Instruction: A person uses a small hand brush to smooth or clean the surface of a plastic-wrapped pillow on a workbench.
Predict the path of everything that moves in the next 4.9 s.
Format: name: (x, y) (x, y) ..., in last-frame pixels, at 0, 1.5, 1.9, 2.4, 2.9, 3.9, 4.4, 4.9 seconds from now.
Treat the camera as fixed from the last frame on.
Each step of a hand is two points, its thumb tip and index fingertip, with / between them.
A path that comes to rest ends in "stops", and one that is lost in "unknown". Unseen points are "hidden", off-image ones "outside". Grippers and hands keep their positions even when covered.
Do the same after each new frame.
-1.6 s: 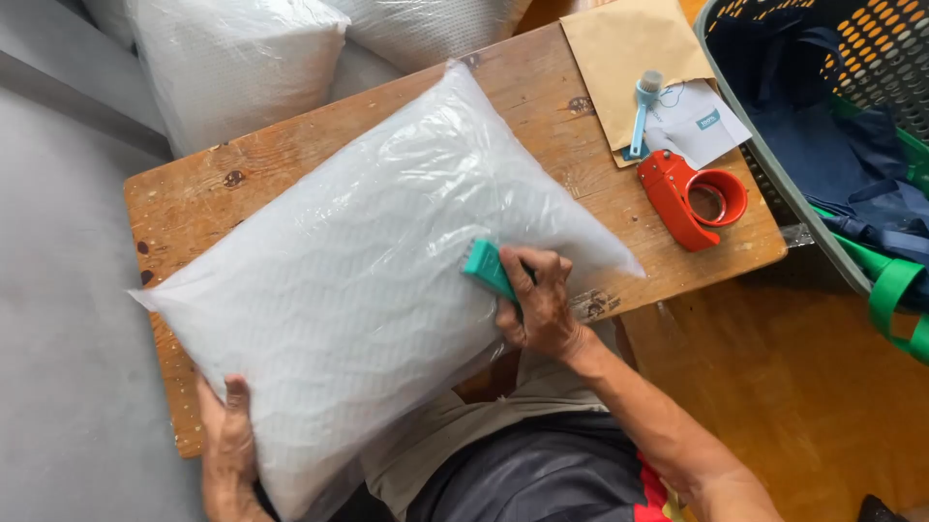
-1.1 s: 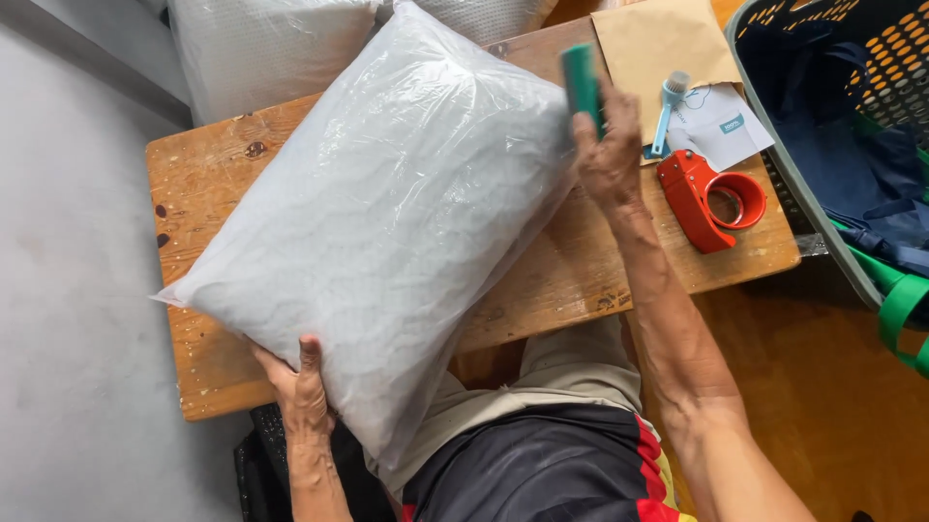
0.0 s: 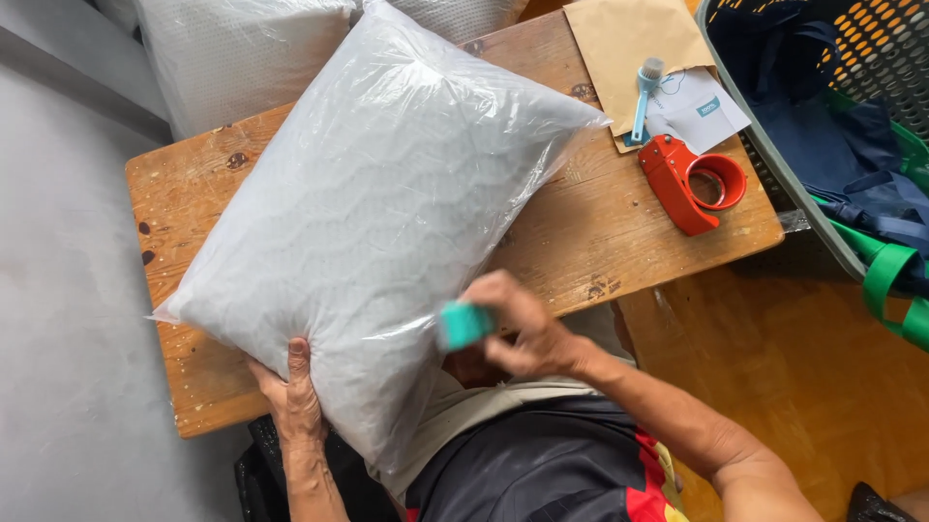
white plastic-wrapped pillow: (377, 225) (361, 243) (365, 230) (352, 242) (347, 243) (345, 238) (337, 249) (338, 254)
teal hand brush: (467, 325) (490, 80) (334, 309) (332, 175) (397, 28) (230, 231) (272, 144) outside
left hand: (296, 341)/(242, 332) (312, 347)/(227, 348) (315, 351)/(231, 350) (316, 346)/(233, 347) (320, 355)/(233, 350) (318, 364)/(235, 357) (315, 368)/(228, 359) (318, 372)/(231, 364)
right hand: (491, 335)/(467, 299) (501, 110)/(496, 63) (373, 330)/(326, 304) (364, 204)/(339, 167) (407, 48)/(409, 23) (267, 220)/(233, 209) (269, 132)/(295, 131) outside/(352, 3)

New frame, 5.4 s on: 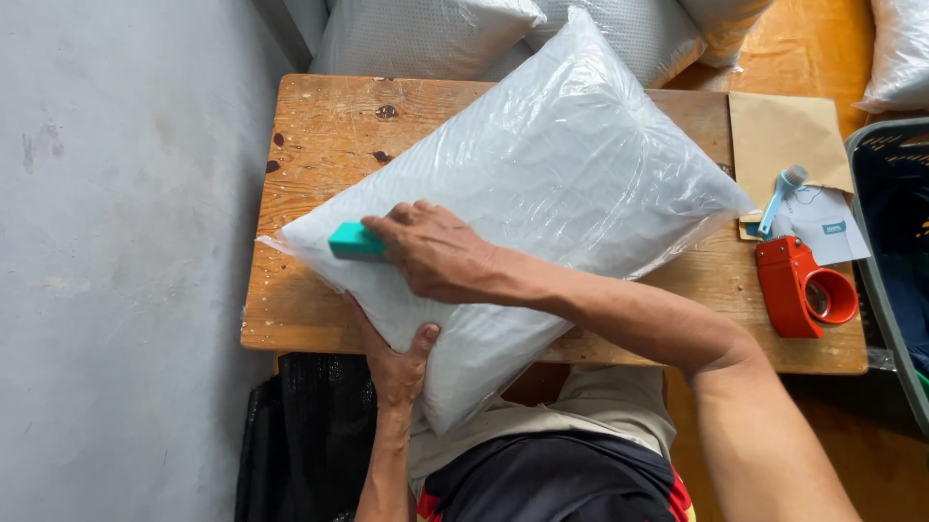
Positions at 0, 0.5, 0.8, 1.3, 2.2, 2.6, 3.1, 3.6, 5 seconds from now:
teal hand brush: (363, 242) (499, 128) (489, 46) (506, 69) (506, 169) (682, 113) (614, 212) (590, 284) (590, 302)
left hand: (437, 322)/(350, 290) (434, 328)/(348, 294) (439, 336)/(353, 298) (441, 334)/(357, 295) (435, 334)/(354, 294) (438, 330)/(355, 291) (430, 322)/(356, 289) (436, 317)/(368, 282) (483, 309)/(403, 302)
right hand: (397, 254)/(364, 218) (532, 158)/(512, 126) (527, 66)/(501, 38) (496, 76)/(532, 67) (528, 199)/(523, 163) (684, 150)/(703, 112) (634, 253)/(641, 213) (602, 314)/(611, 280) (588, 310)/(591, 284)

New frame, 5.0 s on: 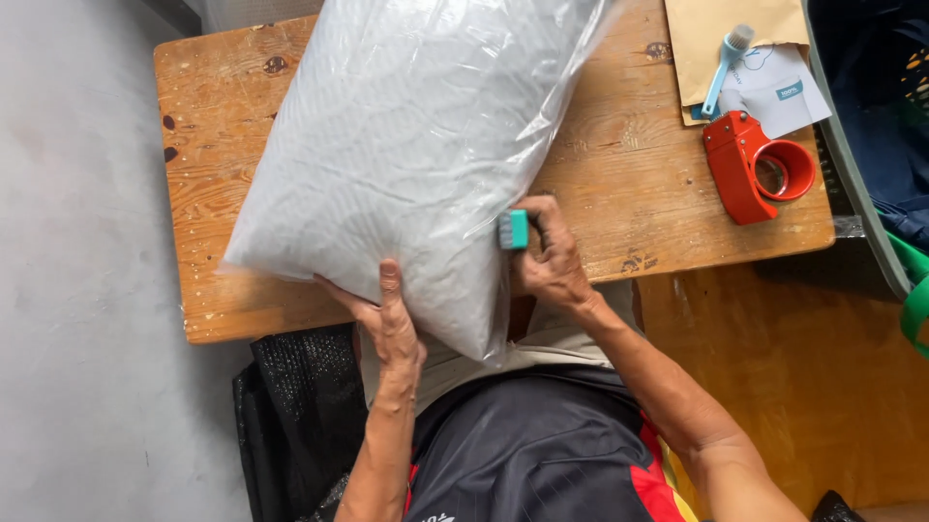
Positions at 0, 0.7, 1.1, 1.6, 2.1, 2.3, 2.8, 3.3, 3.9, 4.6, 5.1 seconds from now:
white plastic-wrapped pillow: (414, 145) (425, 140) (428, 136) (425, 143) (420, 132) (416, 144) (423, 137) (427, 144) (430, 149) (433, 139) (421, 141)
teal hand brush: (515, 229) (519, 322) (482, 254) (519, 119) (420, 316) (472, 92) (416, 378) (356, 132) (326, 218) (321, 335) (273, 252)
left hand: (394, 260)/(320, 269) (407, 264)/(328, 268) (396, 266)/(324, 268) (376, 274)/(317, 271) (351, 294)/(315, 274) (363, 301)/(302, 302) (345, 286)/(332, 279) (341, 293)/(352, 300) (383, 291)/(367, 295) (413, 311)/(376, 299) (380, 290)/(323, 274)
right hand: (517, 238)/(512, 210) (529, 332)/(496, 298) (498, 277)/(480, 234) (525, 153)/(527, 99) (457, 323)/(421, 310) (486, 122)/(487, 59) (431, 375)/(417, 369) (391, 163)/(364, 126) (356, 229)/(319, 212) (348, 328)/(321, 330) (317, 272)/(287, 258)

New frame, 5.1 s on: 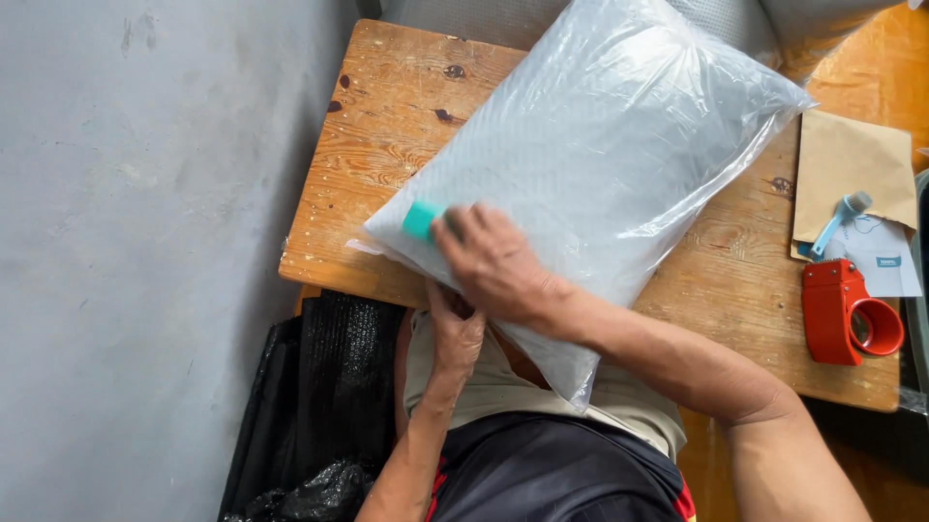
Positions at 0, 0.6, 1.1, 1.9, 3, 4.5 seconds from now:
teal hand brush: (428, 223) (379, 266) (376, 260) (371, 252) (543, 2) (616, 421)
left hand: (493, 294)/(439, 260) (453, 299)/(452, 276) (498, 302)/(439, 256) (508, 302)/(458, 260) (500, 306)/(442, 258) (464, 262)/(444, 234)
right hand: (456, 256)/(437, 234) (400, 280)/(399, 269) (467, 110)/(476, 120) (400, 263)/(392, 255) (567, 17)/(563, 13) (652, 423)/(612, 414)

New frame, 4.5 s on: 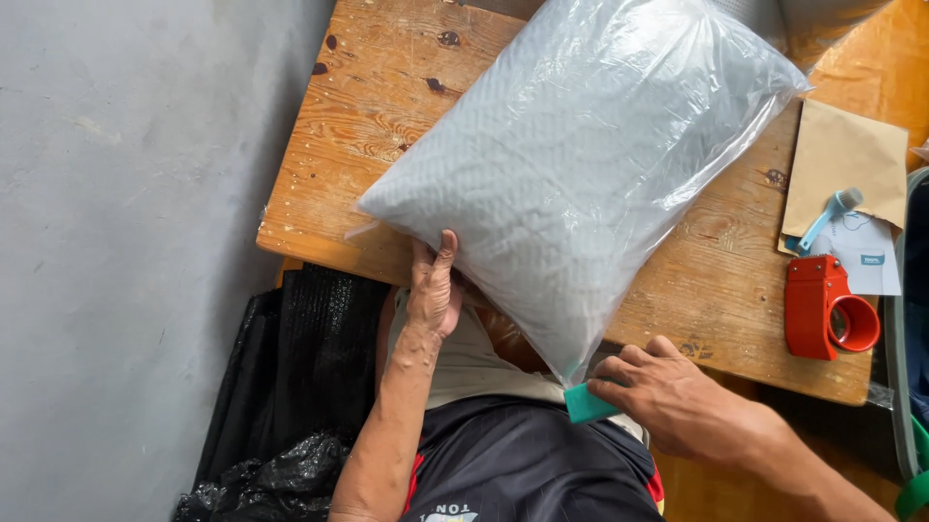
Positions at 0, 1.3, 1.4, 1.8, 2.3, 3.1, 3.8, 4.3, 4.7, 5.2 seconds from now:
white plastic-wrapped pillow: (584, 160) (597, 166) (605, 170) (588, 157) (571, 168) (601, 161) (581, 198) (582, 197) (585, 201) (578, 198)
teal hand brush: (592, 402) (656, 164) (639, 151) (541, 365) (697, 207) (602, 311) (749, 203) (594, 308) (811, 256) (829, 212)
left hand: (448, 234)/(429, 205) (466, 222)/(386, 196) (525, 205)/(523, 156) (568, 211)/(560, 140) (561, 206)/(552, 132) (563, 215)/(549, 139) (501, 241)/(509, 160) (497, 223)/(511, 151) (488, 209)/(468, 152) (446, 328)/(441, 262)
right hand: (628, 405)/(589, 394) (666, 192)/(687, 136) (647, 182)/(659, 124) (568, 368)/(545, 354) (686, 235)/(712, 196) (591, 340)/(601, 298) (730, 226)/(775, 191) (590, 319)/(610, 290) (785, 264)/(824, 246) (850, 223)/(819, 166)

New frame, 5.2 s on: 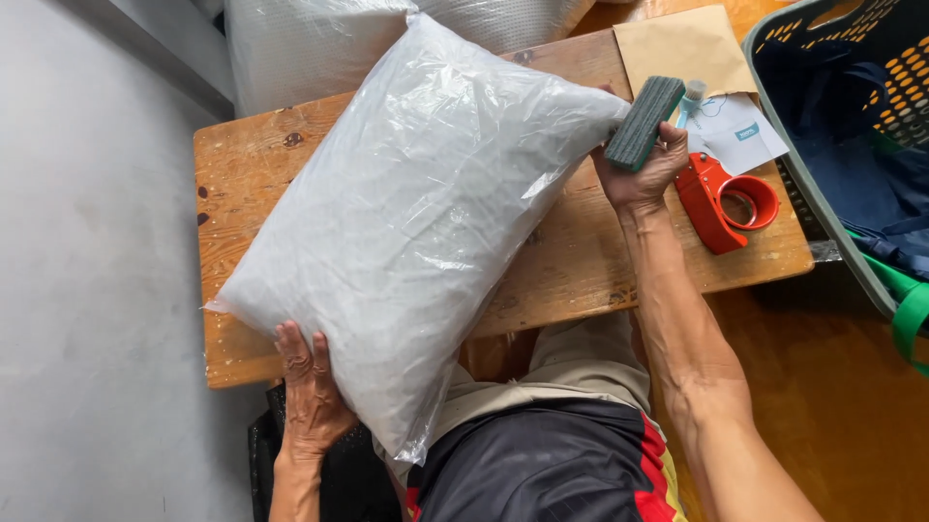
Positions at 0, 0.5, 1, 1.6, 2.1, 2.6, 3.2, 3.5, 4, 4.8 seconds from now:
white plastic-wrapped pillow: (415, 225) (405, 234) (446, 220) (368, 210) (328, 210) (416, 265) (426, 247) (426, 240) (436, 241) (416, 238)
teal hand brush: (644, 123) (667, 46) (421, 281) (666, 72) (570, 77) (583, 158) (588, 45) (530, 40) (621, 195) (619, 165)
left hand: (379, 384)/(315, 339) (297, 357)/(260, 317) (279, 386)/(248, 352) (255, 314)/(244, 277) (207, 292)/(233, 257) (249, 275)/(219, 294) (436, 300)/(387, 224) (439, 302)/(387, 229) (436, 293)/(387, 223) (426, 276)/(376, 216)
right hand: (661, 125)/(616, 89) (672, 32)/(676, 32) (431, 311)/(436, 249) (673, 71)/(666, 48) (574, 73)/(563, 85) (571, 167)/(605, 167) (589, 49)/(585, 32) (534, 46)/(521, 23) (641, 209)/(613, 179) (614, 183)/(649, 132)

